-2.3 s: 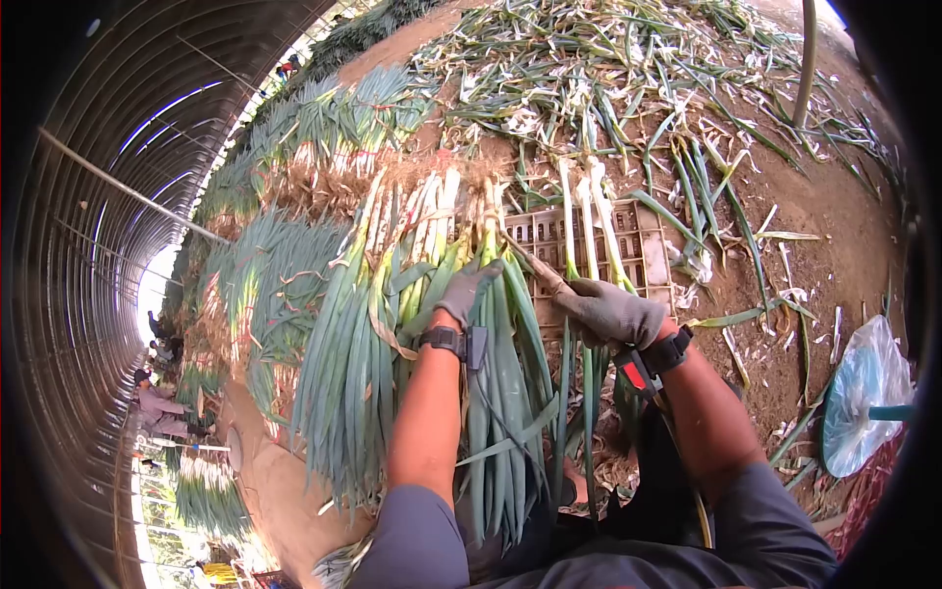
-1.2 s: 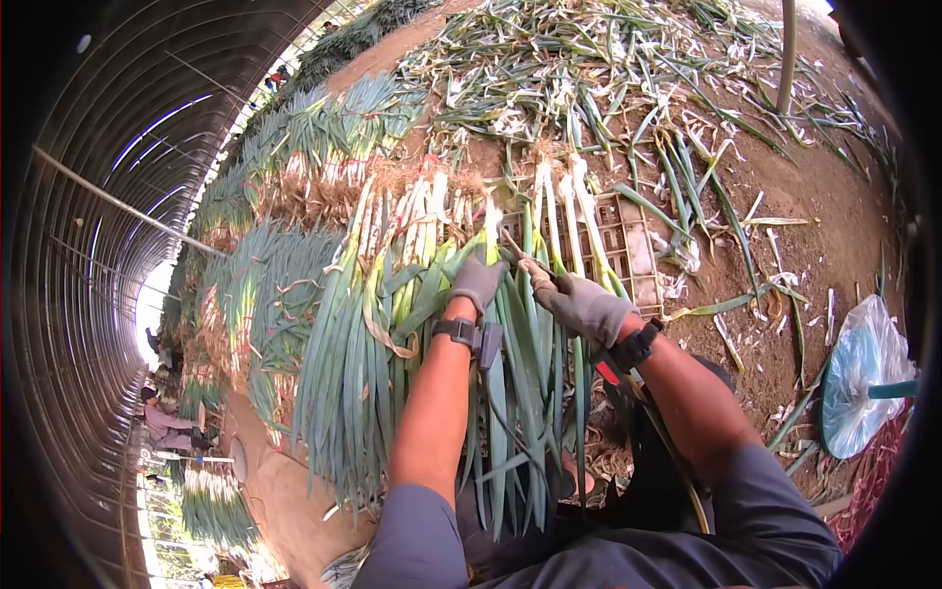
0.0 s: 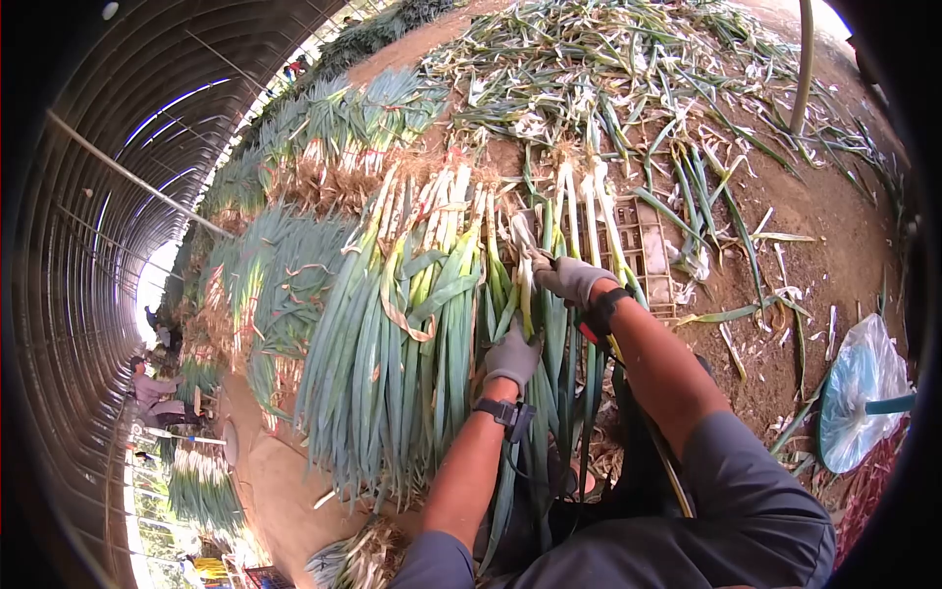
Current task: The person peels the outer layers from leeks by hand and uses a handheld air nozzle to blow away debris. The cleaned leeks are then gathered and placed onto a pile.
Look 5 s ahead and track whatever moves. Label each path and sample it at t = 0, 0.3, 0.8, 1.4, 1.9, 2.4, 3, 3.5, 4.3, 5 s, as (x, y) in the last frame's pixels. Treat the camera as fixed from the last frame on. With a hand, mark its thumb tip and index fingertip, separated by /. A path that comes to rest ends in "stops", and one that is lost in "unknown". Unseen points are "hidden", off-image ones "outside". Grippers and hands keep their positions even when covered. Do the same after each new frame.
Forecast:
handheld air nozzle with hose: (542, 262) (568, 243) (660, 222) (642, 220) (636, 228) (590, 264) (572, 257) (576, 248) (551, 259) (621, 230)
thick leek with curved stem: (527, 353) (520, 305) (631, 303) (631, 289) stops
long leek with broad leaves: hidden hidden (566, 279) (566, 279) (566, 279) (556, 286) (538, 281) (543, 301) (536, 360) (539, 247)
left hand: (540, 335)/(516, 314) (521, 276)/(497, 251) (609, 268)/(613, 274) (617, 246)/(617, 261) (498, 143)/(501, 141) (548, 254)/(534, 245) (541, 239)/(526, 235) (546, 271)/(536, 266) (534, 332)/(537, 326) (525, 184)/(531, 198)
right hand: (536, 263)/(539, 262) (578, 257)/(580, 280) (663, 222)/(651, 244) (640, 227)/(636, 254) (633, 228)/(635, 253) (591, 271)/(609, 299) (577, 267)/(595, 295) (574, 248)/(596, 283) (545, 258)/(566, 290) (617, 224)/(616, 261)

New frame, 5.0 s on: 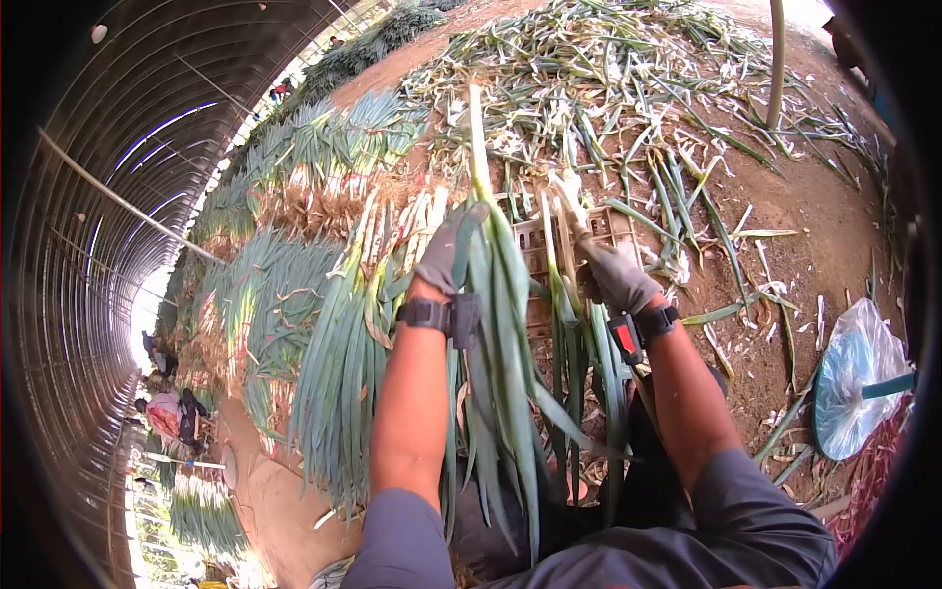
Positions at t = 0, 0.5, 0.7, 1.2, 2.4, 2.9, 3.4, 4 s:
handheld air nozzle with hose: (584, 243) (534, 283) (522, 297) (517, 279) (522, 256) (534, 265) (497, 289) (504, 271)
long leek with broad leaves: (500, 265) (550, 316) stops
slender leek: (482, 309) (485, 315) (484, 316) (493, 302) (500, 327) (540, 298) (528, 317) (528, 317)
left hand: (486, 207)/(496, 218) (499, 286)/(492, 286) (492, 291)/(476, 295) (496, 273)/(478, 262) (509, 309)/(492, 290) (545, 279)/(542, 265) (474, 299)/(470, 294) (465, 280)/(457, 264)
right hand: (579, 238)/(582, 273) (539, 292)/(556, 316) (520, 300)/(546, 328) (515, 282)/(535, 309) (517, 257)/(527, 287) (531, 272)/(548, 298) (501, 295)/(526, 318) (508, 279)/(530, 304)

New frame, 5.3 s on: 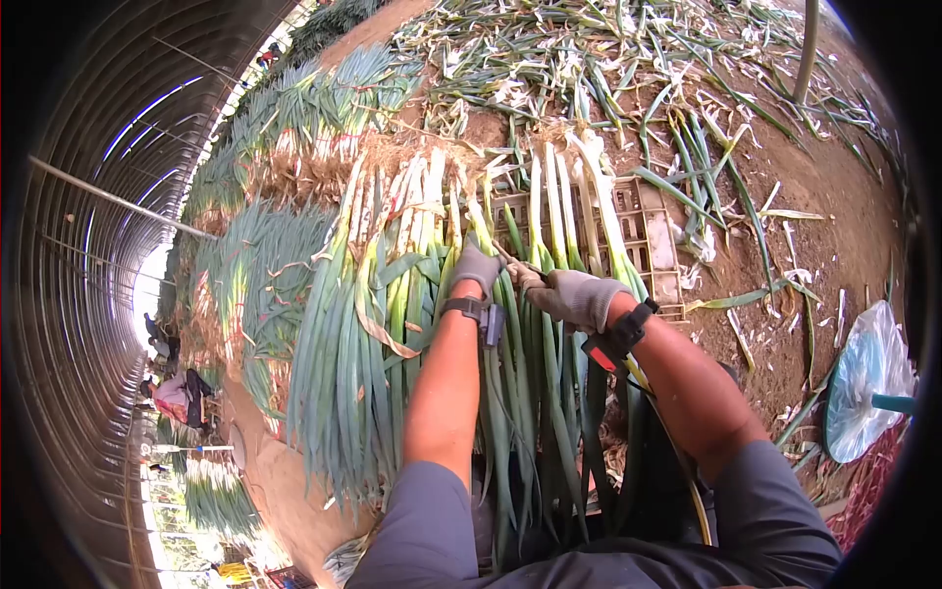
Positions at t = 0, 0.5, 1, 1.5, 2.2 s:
handheld air nozzle with hose: (521, 272) (515, 282) (518, 291) (515, 290) (569, 263)
leek with bent stem: (487, 290) (491, 322) (504, 368) (501, 386) (504, 345)
left hand: (502, 258)/(472, 232) (497, 288)/(475, 259) (510, 346)/(498, 320) (500, 366)/(498, 345) (485, 300)/(485, 279)
right hand: (522, 278)/(558, 314) (513, 283)/(538, 311) (513, 296)/(543, 320) (510, 296)/(545, 322) (581, 277)/(570, 299)

